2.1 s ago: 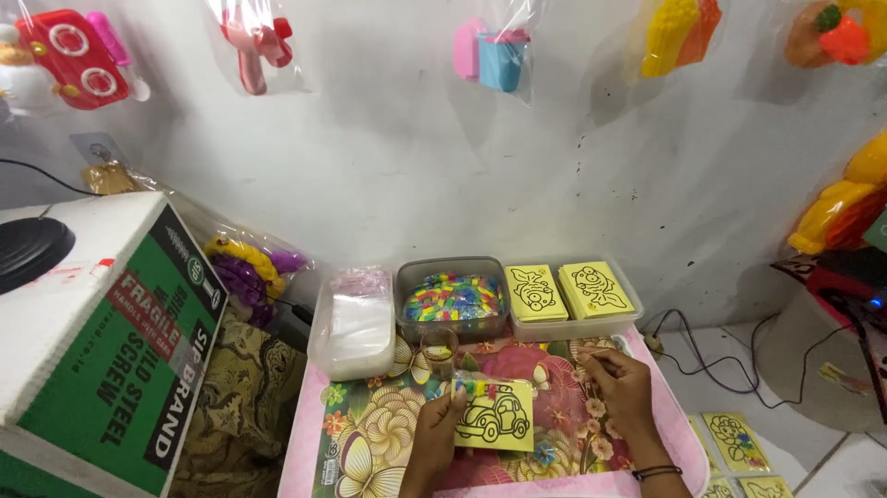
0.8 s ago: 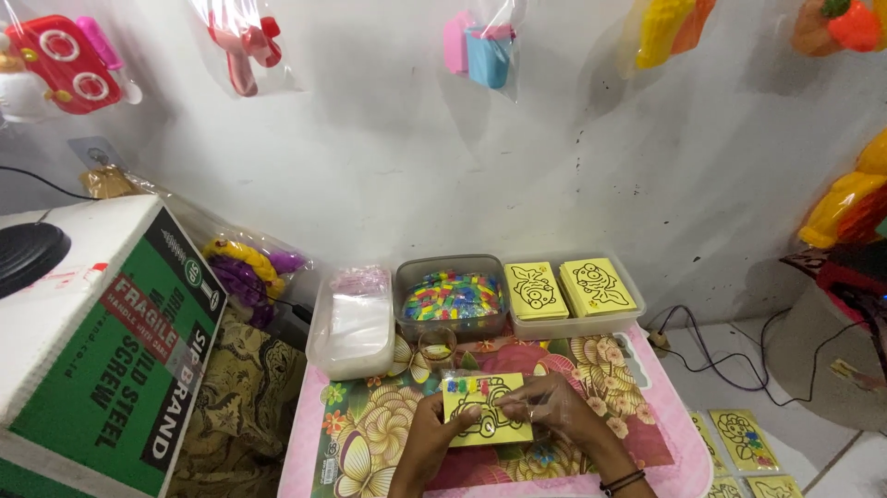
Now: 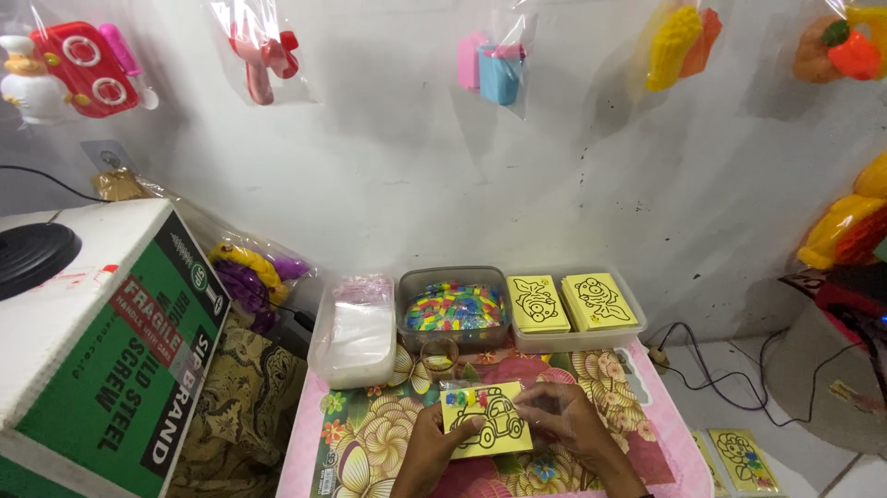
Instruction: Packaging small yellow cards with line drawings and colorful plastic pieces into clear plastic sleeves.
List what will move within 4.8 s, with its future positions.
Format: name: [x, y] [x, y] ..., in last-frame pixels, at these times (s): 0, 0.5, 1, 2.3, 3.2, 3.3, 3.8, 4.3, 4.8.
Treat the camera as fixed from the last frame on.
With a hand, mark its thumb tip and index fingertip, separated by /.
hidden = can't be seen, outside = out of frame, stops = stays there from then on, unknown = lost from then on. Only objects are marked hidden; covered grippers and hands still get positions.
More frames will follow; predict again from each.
yellow car card in clear sleeve with colorful pieces: [486, 419] [488, 417] [490, 421] [488, 421] [495, 430] [496, 430] [489, 418] [487, 415] [485, 399]
left hand: [485, 420]/[480, 408] [485, 417]/[481, 409] [488, 420]/[482, 417] [487, 415]/[486, 409] [492, 425]/[493, 416] [496, 427]/[499, 417] [486, 414]/[485, 406] [482, 411]/[480, 401] [474, 405]/[478, 399]
right hand: [515, 411]/[515, 408] [526, 409]/[542, 373] [513, 418]/[512, 375] [500, 417]/[503, 367] [497, 416]/[501, 375] [496, 414]/[503, 376] [504, 414]/[503, 373] [518, 398]/[514, 375] [524, 398]/[546, 352]

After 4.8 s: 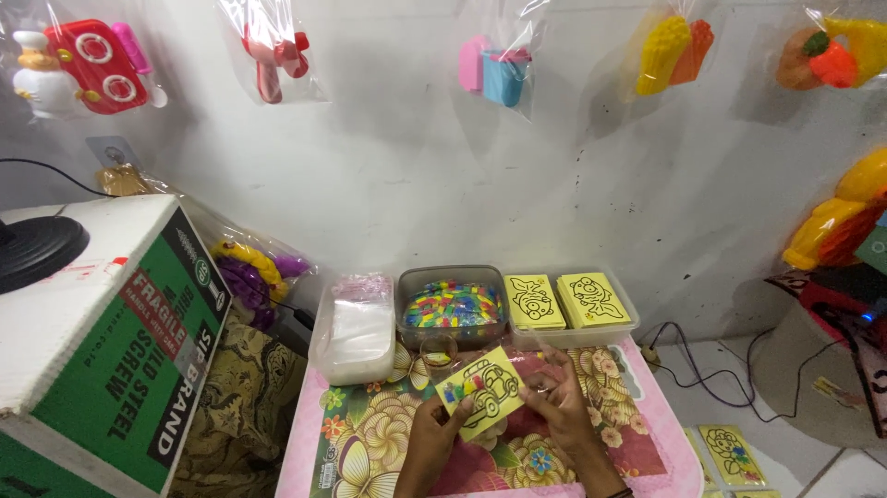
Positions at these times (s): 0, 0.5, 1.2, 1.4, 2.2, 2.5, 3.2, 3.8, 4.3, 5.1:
yellow car card in clear sleeve with colorful pieces: [482, 393] [504, 421] [505, 433] [504, 432] [504, 428] [503, 429] [511, 422] [516, 421] [515, 422] [499, 425]
left hand: [472, 399]/[476, 394] [467, 399]/[468, 381] [474, 403]/[472, 379] [472, 403]/[471, 381] [467, 398]/[468, 401] [466, 396]/[468, 405] [474, 400]/[473, 401] [474, 404]/[474, 385] [489, 415]/[488, 410] [498, 417]/[497, 386]
right hand: [520, 392]/[541, 348] [526, 389]/[544, 348] [522, 391]/[520, 376] [523, 391]/[516, 378] [523, 389]/[515, 388] [523, 389]/[516, 387] [525, 380]/[522, 391] [529, 378]/[525, 387] [530, 383]/[534, 399] [503, 409]/[496, 379]

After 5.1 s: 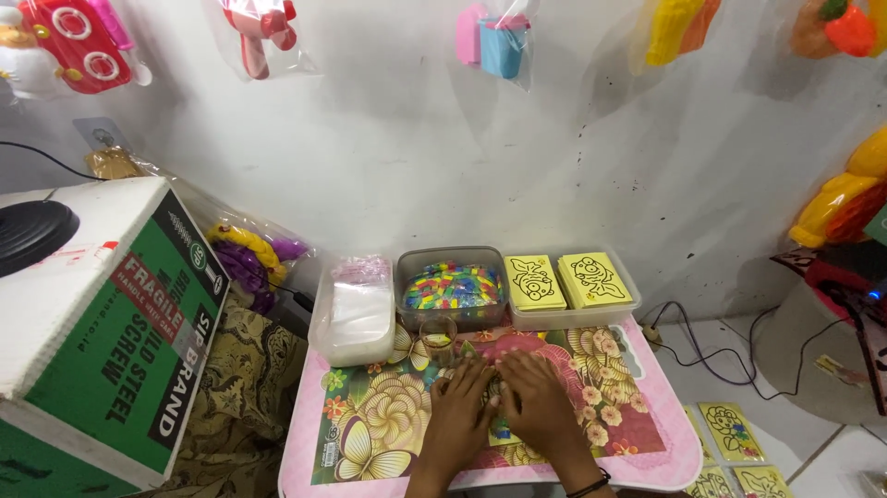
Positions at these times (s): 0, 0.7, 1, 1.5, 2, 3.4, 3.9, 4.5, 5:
yellow car card in clear sleeve with colorful pieces: [499, 405] [498, 403] [500, 405] [511, 403] [518, 424] [817, 453] [722, 489] stops
left hand: [498, 397]/[497, 367] [495, 395]/[489, 362] [495, 397]/[490, 362] [496, 400]/[492, 367] [480, 389]/[482, 371] [461, 395]/[463, 387] [440, 408]/[446, 397] [439, 417]/[447, 397] [447, 402]/[451, 400]
right hand: [504, 389]/[496, 360] [497, 381]/[492, 354] [497, 382]/[491, 355] [520, 377]/[516, 363] [509, 381]/[510, 371] [836, 441]/[827, 434] [720, 486]/[729, 471] [692, 495]/[697, 478] [693, 494]/[699, 477]

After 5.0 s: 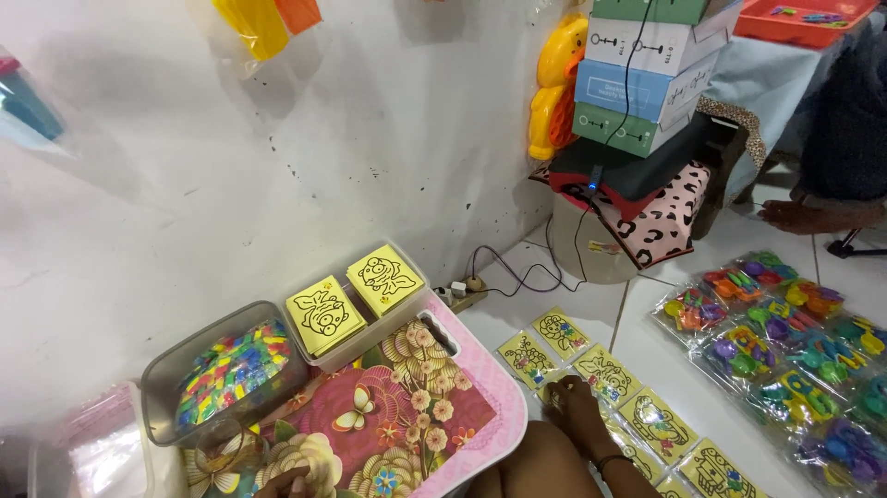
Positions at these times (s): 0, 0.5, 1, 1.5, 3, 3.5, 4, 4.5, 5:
yellow car card in clear sleeve with colorful pieces: [560, 394] [537, 416] [492, 459] stops
clear plastic sleeve: hidden hidden hidden [62, 486] [52, 497] [286, 467] [291, 453] [293, 465] [290, 464]
left hand: [301, 475]/[309, 467] [321, 485]/[324, 467] outside/[303, 489] outside/[277, 483] [84, 472]/[84, 460] outside/[302, 493] outside/[284, 497] outside/[260, 489] outside/[250, 473]
right hand: [546, 407]/[545, 389] [509, 342]/[510, 320] [321, 428]/[324, 427] [332, 405]/[344, 418] [319, 406]/[336, 419] [318, 407]/[307, 409] [326, 417]/[310, 389] [338, 407]/[335, 403] [337, 401]/[337, 402]

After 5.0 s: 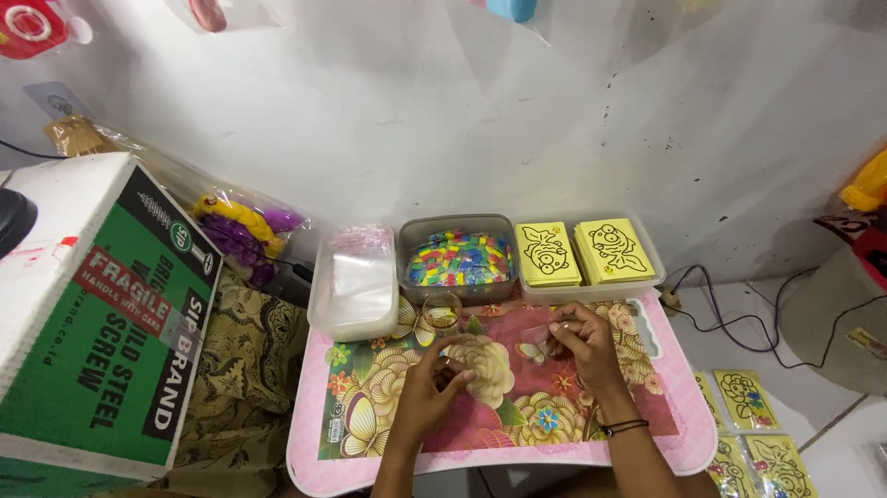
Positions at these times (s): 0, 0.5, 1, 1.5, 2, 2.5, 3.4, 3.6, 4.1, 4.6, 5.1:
yellow fish drawing card: [547, 253] [547, 253] [547, 253] [547, 253] [547, 253] [547, 253] [547, 253] [544, 247] [546, 243] [590, 294] [576, 314]
left hand: [474, 372]/[466, 339] [467, 367]/[464, 339] [453, 360]/[458, 336] [480, 378]/[481, 372] [467, 362]/[467, 378] [466, 365]/[466, 378] [453, 357]/[462, 366] stops
right hand: [551, 326]/[550, 327] [538, 333]/[539, 340] [537, 332]/[539, 340] [537, 333]/[535, 337] [543, 331]/[542, 337] [533, 351]/[523, 364] [534, 268]/[565, 276] [534, 269]/[567, 258] [551, 255]/[568, 244] [590, 309]/[622, 287] [580, 332]/[622, 306]

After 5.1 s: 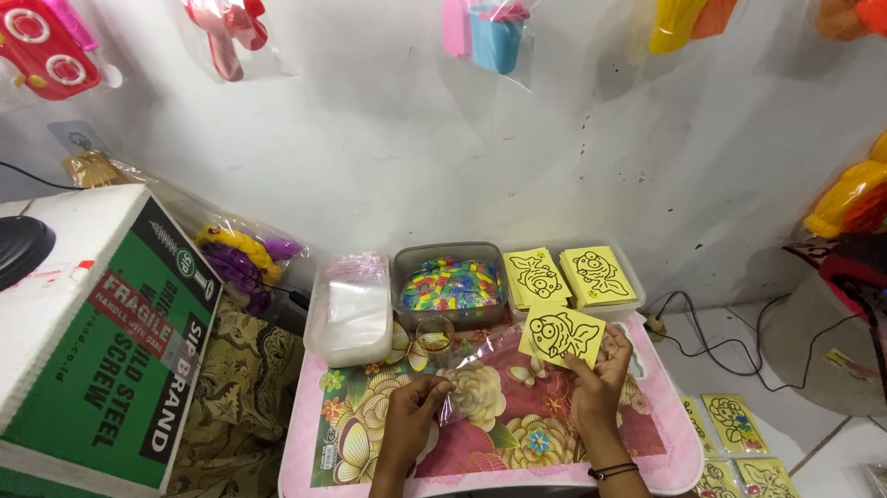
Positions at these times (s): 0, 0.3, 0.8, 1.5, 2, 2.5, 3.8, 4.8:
clear plastic sleeve: [485, 369] [481, 369] [483, 373] [498, 385] [497, 381] [499, 382] [479, 385] [472, 383]
yellow fish drawing card: [561, 335] [555, 343] [542, 353] [526, 369] [515, 371] [502, 379] [471, 385] [464, 380]
left hand: [449, 382]/[456, 390] [446, 381]/[454, 391] [452, 384]/[451, 404] [460, 394]/[467, 390] [451, 384]/[468, 388] [450, 384]/[465, 396] [457, 387]/[462, 372] [454, 382]/[458, 379]
right hand: [567, 354]/[606, 328] [566, 360]/[598, 326] [560, 361]/[577, 326] [530, 363]/[548, 340] [536, 358]/[544, 354] [535, 361]/[535, 354] [528, 373]/[515, 370] [455, 282]/[436, 267]

